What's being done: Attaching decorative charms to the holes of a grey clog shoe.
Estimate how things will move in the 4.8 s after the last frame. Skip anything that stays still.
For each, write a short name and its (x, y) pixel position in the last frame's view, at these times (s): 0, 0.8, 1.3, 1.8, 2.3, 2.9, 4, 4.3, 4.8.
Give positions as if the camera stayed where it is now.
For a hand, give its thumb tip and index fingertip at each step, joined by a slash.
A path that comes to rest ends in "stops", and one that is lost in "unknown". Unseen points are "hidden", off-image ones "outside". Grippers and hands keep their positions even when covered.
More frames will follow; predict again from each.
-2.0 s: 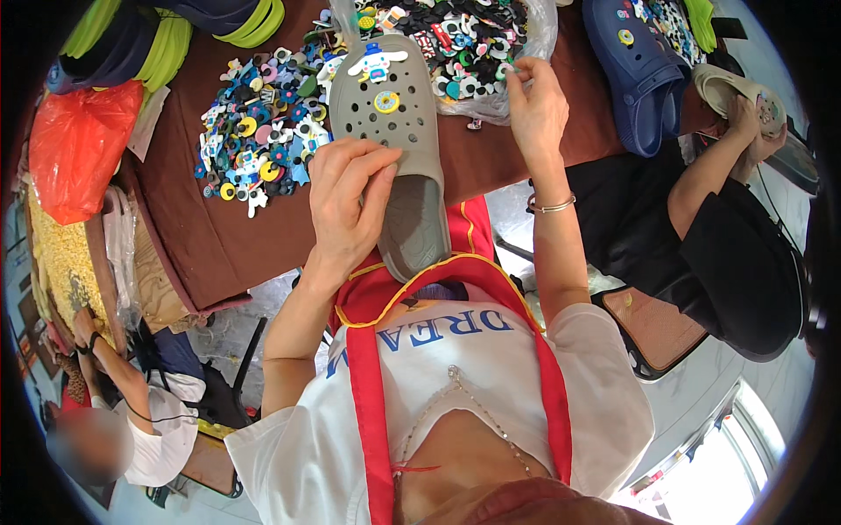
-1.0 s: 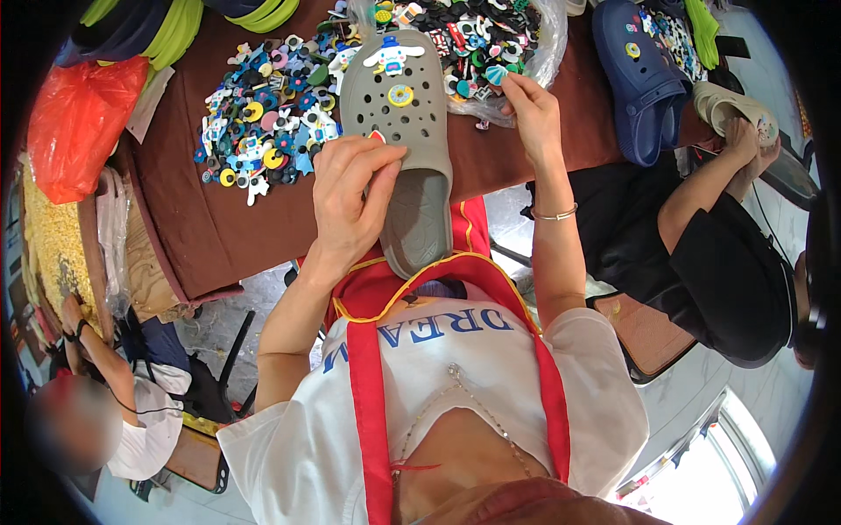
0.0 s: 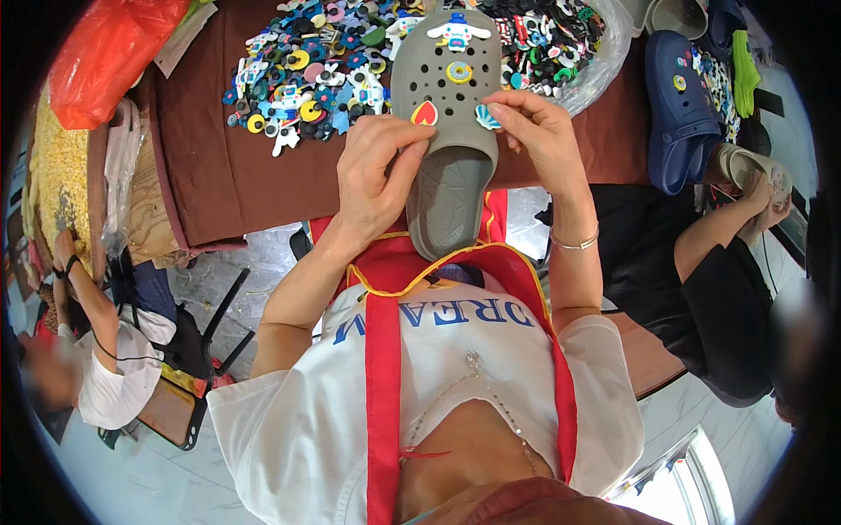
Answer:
blue seashell charm: (488, 117) (484, 112) (477, 112) (486, 114) (496, 106) (488, 112) (474, 117) stops
left hand: (415, 143)/(425, 130) (429, 157)/(436, 146) (454, 158)/(466, 137) (479, 230)/(497, 200) (487, 168)/(490, 151) (485, 143)/(503, 147) (470, 147)/(495, 158) (470, 128)/(498, 135) (470, 143)/(493, 147)
right hand: (495, 107)/(483, 103) (490, 107)/(482, 102) (486, 121)/(486, 108) (496, 127)/(490, 111) (503, 114)/(500, 109) (497, 128)/(490, 110) (510, 158)/(481, 117) (494, 164)/(478, 124) (503, 176)/(480, 121)

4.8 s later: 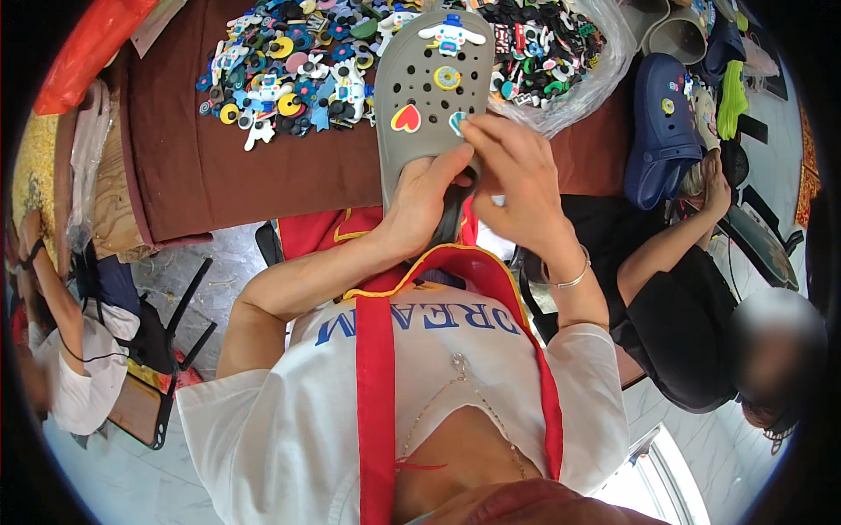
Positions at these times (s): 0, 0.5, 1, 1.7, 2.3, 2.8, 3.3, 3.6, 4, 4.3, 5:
blue seashell charm: (459, 123) (472, 122) (471, 122) (471, 122) (471, 122) (472, 122) (471, 120) (470, 120) (471, 120) stops
red car charm: hidden hidden (515, 33) (504, 50) (443, 54) (397, 80) (408, 78) (403, 80) (410, 80) (414, 80) (414, 85)
left hand: (454, 151)/(476, 155) (459, 233)/(474, 182) (407, 187)/(429, 169) (370, 99)/(384, 77) (426, 57)/(429, 35) (395, 71)/(397, 55) (400, 94)/(400, 76) (391, 98)/(397, 77) (398, 104)/(406, 84) (389, 108)/(410, 83) (373, 125)/(411, 92)
right hand: (484, 186)/(467, 129) (507, 131)/(506, 103) (517, 43)/(526, 26) (498, 66)/(505, 43) (444, 76)/(445, 54) (494, 61)/(488, 48) (487, 102)/(485, 85) (485, 101)/(484, 84) (485, 98)/(485, 80) (487, 96)/(491, 70) (487, 86)/(495, 56)

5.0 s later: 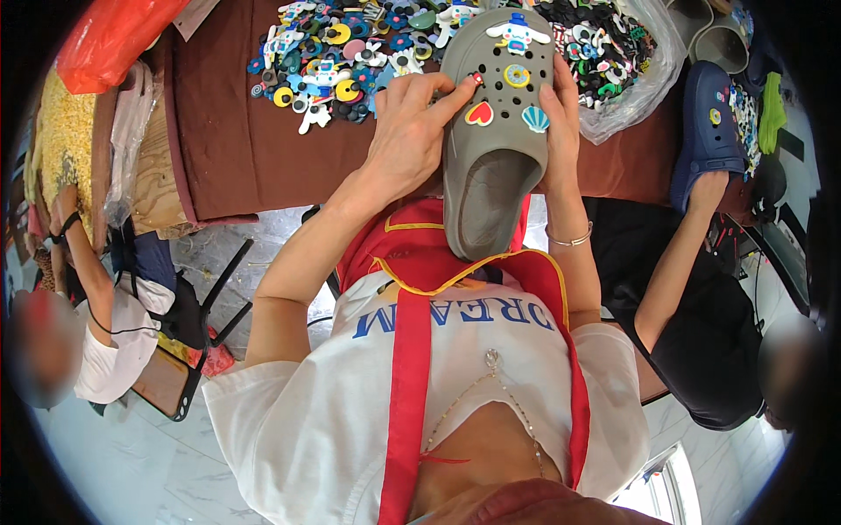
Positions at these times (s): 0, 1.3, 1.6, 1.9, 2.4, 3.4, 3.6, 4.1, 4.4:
grey clog shoe: (497, 133) (495, 131) (494, 131) (493, 131) (491, 131) (605, 131) (598, 128) (546, 134) (489, 130)
blue seashell charm: (535, 119) (535, 117) (534, 117) (533, 117) (531, 118) (661, 146) (651, 137) (592, 135) (524, 114)
red car charm: (474, 80) (468, 80) (467, 78) (468, 77) (465, 78) (613, 74) (603, 70) (528, 83) (452, 83)
round green charm: hidden hidden hidden hidden hidden (469, 94) (469, 94) (460, 68) (450, 46)
left hand: (432, 117)/(471, 87) (450, 99)/(448, 82) (452, 98)/(449, 81) (453, 97)/(458, 76) (436, 102)/(434, 66) (382, 88)/(411, 61) (406, 90)/(422, 65) (442, 78)/(438, 70) (437, 57)/(435, 48)
right hand: (546, 86)/(551, 56) (553, 84)/(549, 60) (554, 84)/(549, 59) (552, 83)/(549, 61) (566, 117)/(557, 92) (625, 165)/(666, 135) (621, 158)/(654, 129) (568, 166)/(605, 122) (507, 156)/(539, 101)

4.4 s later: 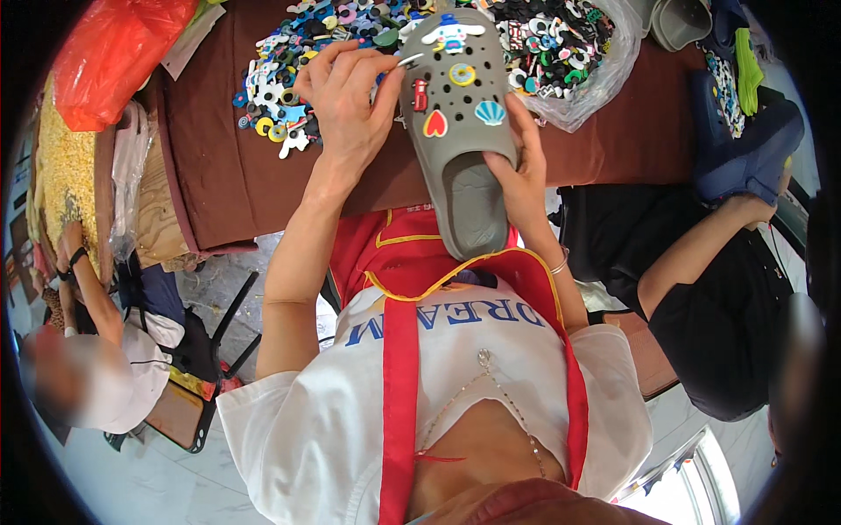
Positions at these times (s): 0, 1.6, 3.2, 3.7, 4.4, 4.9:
grey clog shoe: (461, 134) (443, 133) stops
blue seashell charm: (490, 113) (470, 110) stops
red car charm: (419, 94) (396, 102) stops
round green charm: (409, 59) (449, 61) (455, 63) (459, 62) (465, 62) (467, 60)
left hand: (399, 72)/(395, 63) (382, 63)/(398, 50) unknown
right hand: (481, 157)/(504, 98) (463, 79)/(463, 58) (464, 79)/(464, 65) (466, 76)/(467, 63) (474, 76)/(473, 63) (477, 75)/(476, 61)

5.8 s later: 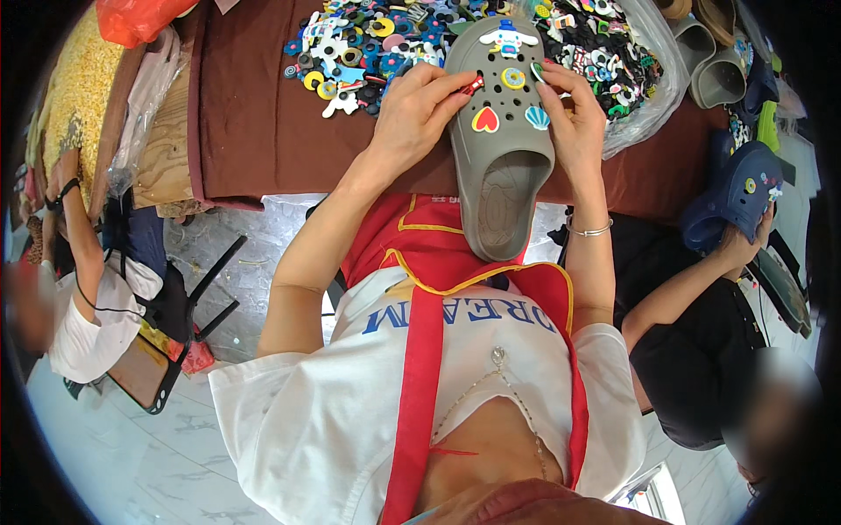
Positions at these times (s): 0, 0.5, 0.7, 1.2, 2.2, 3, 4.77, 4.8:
blue seashell charm: (537, 118) (537, 118) (536, 119) (536, 118) (537, 120) (533, 119) (563, 126) (563, 126)
red car charm: (472, 85) (468, 88) (466, 89) (469, 88) (467, 90) (465, 90) (493, 91) (493, 90)
round green charm: (537, 71) (537, 72) (535, 71) (531, 70) (538, 71) (534, 74) (603, 27) (603, 27)
left hand: (460, 98)/(472, 75) (429, 87)/(438, 68) (437, 91)/(447, 75) (456, 104)/(455, 89) (447, 106)/(441, 75) (447, 106)/(440, 72) (500, 175)/(433, 72) (503, 183)/(435, 75)
right hand: (540, 87)/(542, 75) (541, 88)/(543, 74) (541, 86)/(542, 72) (542, 83)/(539, 72) (547, 81)/(545, 69) (537, 89)/(535, 71) (576, 82)/(589, 61) (572, 80)/(585, 61)

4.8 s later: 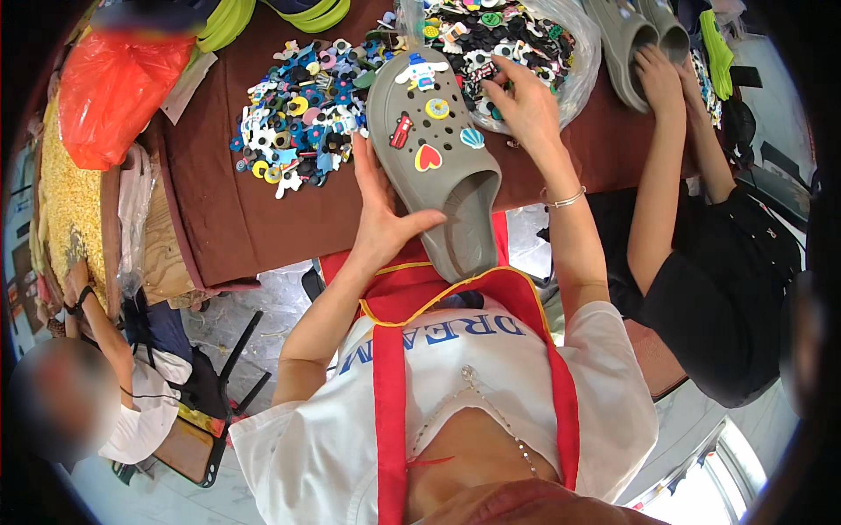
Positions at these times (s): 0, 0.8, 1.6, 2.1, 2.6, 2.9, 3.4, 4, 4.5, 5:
grey clog shoe: (436, 160) (406, 125) (408, 127) stops
blue seashell charm: (472, 138) (432, 98) (433, 98) (436, 97) (432, 96) (434, 97) stops
red car charm: (401, 130) (364, 85) stops
black, white and red charm: hidden (496, 80) (447, 60) (446, 66) (437, 65) (437, 64) (439, 54) (437, 51) stops
left hand: (443, 210)/(356, 131) (401, 163)/(339, 106) (406, 163)/(349, 105) (406, 165)/(353, 106) (406, 164)/(352, 106) (405, 167)/(354, 107) (404, 168)/(357, 108) (406, 168)/(359, 108) stops
right hand: (491, 83)/(497, 59) (507, 89)/(505, 79) (448, 60)/(441, 51) (456, 67)/(443, 59) (444, 78)/(436, 58) (444, 76)/(438, 57) (451, 57)/(439, 54) (452, 65)/(441, 49) (451, 67)/(434, 50) (448, 67)/(432, 54)

